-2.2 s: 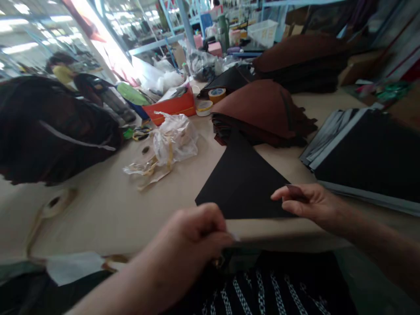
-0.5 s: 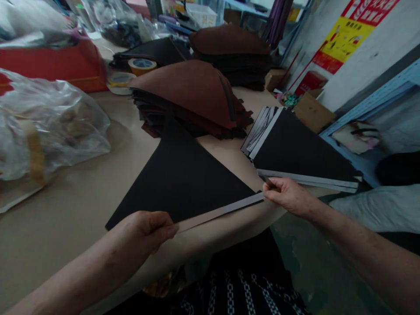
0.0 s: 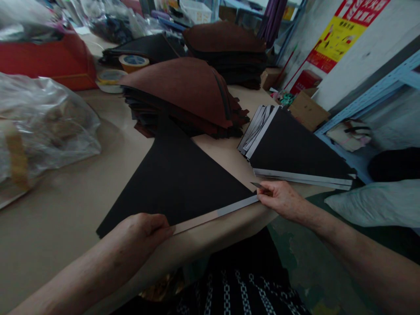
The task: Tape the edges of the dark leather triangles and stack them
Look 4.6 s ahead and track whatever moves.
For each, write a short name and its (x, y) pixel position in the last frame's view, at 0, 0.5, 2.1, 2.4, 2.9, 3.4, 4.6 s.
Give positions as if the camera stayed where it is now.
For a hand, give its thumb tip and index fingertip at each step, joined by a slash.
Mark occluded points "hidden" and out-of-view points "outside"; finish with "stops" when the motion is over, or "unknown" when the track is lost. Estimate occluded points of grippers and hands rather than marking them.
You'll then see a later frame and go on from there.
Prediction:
small blade with yellow handle: (262, 188) (261, 188) hidden hidden (233, 198) (219, 206) (122, 272)
long strip of pale tape: (215, 214) (214, 215) (146, 250) (128, 258) (130, 250) (97, 266) (93, 269)
left hand: (175, 229)/(161, 249) (174, 228)/(162, 247) outside outside unknown

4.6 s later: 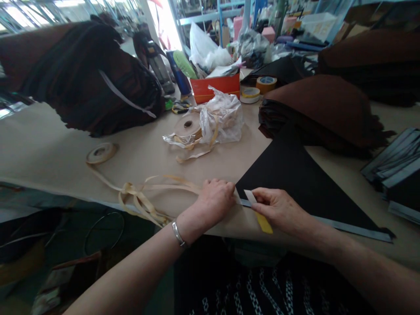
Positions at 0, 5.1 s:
small blade with yellow handle: (258, 211) (154, 204)
long strip of pale tape: (240, 200) (175, 243)
tangle of yellow tape backing: (141, 201) (165, 243)
right hand: (252, 205)/(246, 201) (137, 233)/(144, 213)

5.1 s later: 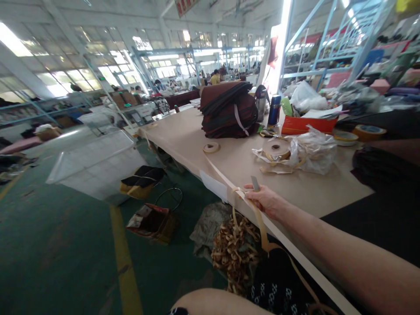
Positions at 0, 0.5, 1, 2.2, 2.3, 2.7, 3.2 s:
small blade with yellow handle: (256, 186) (240, 172) (345, 179) outside outside outside outside
long strip of pale tape: (262, 217) (266, 222) (262, 226) (384, 243) (404, 244) (402, 245) (400, 234)
tangle of yellow tape backing: (253, 214) (245, 209) hidden hidden hidden hidden hidden
right hand: (244, 196)/(244, 188) (231, 185)/(224, 177) (331, 187)/(318, 181) outside outside (405, 247)/(404, 250) outside

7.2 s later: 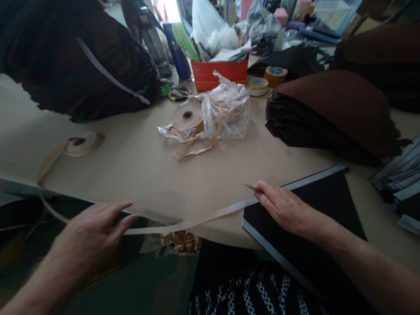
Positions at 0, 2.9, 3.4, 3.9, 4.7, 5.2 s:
dark leather triangle: (312, 232) outside stops
dark leather triangle: (335, 101) (335, 101) (408, 35) (328, 192) (272, 189) (272, 189)
small blade with yellow handle: (255, 189) (344, 127) hidden hidden (312, 202) (370, 208)
long strip of pale tape: (197, 221) hidden hidden (211, 198) (281, 216) (311, 224)
right hand: (258, 195)/(255, 200) (342, 135)/(344, 114) outside outside (298, 217)/(291, 211) (352, 217)/(360, 222)

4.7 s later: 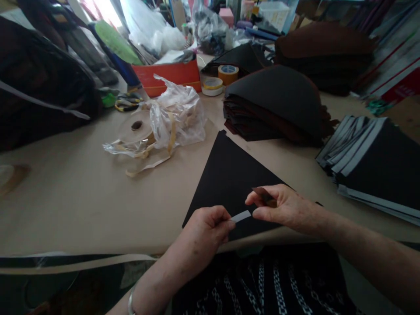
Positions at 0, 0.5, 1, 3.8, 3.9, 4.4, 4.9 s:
dark leather triangle: (236, 184) (236, 184) (236, 184) (236, 184) (236, 184) (245, 192) (230, 191)
small blade with yellow handle: (264, 196) (313, 189) (326, 199) (295, 201) (280, 183) (264, 157) (239, 188)
long strip of pale tape: (241, 216) (269, 217) (267, 223) (174, 257) (175, 257) (183, 258) (207, 254)
left hand: (235, 224)/(232, 234) (241, 229)/(229, 246) (231, 234)/(217, 251) (73, 269)/(82, 260) (111, 268)/(117, 259) (186, 270)/(184, 268) (203, 264)/(195, 277)
right hand: (252, 215)/(249, 209) (302, 201)/(308, 204) (324, 204)/(324, 210) (289, 206)/(285, 200) (274, 190)/(273, 181) (259, 167)/(263, 164) (237, 194)/(239, 197)

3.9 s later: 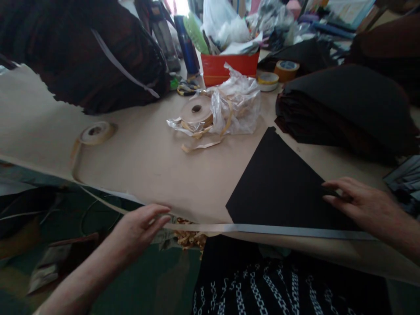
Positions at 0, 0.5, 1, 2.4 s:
dark leather triangle: (279, 188) (284, 190) (282, 183) (287, 182)
small blade with yellow handle: (333, 191) (315, 160) (295, 181) (257, 228)
long strip of pale tape: (213, 227) (220, 230) (248, 233) (243, 229)
left hand: (168, 217)/(169, 213) (223, 241)/(219, 239) (245, 240)/(234, 249) (242, 232)/(237, 246)
right hand: (325, 196)/(322, 187) (305, 170)/(311, 168) (292, 186)/(290, 190) (261, 234)/(249, 215)

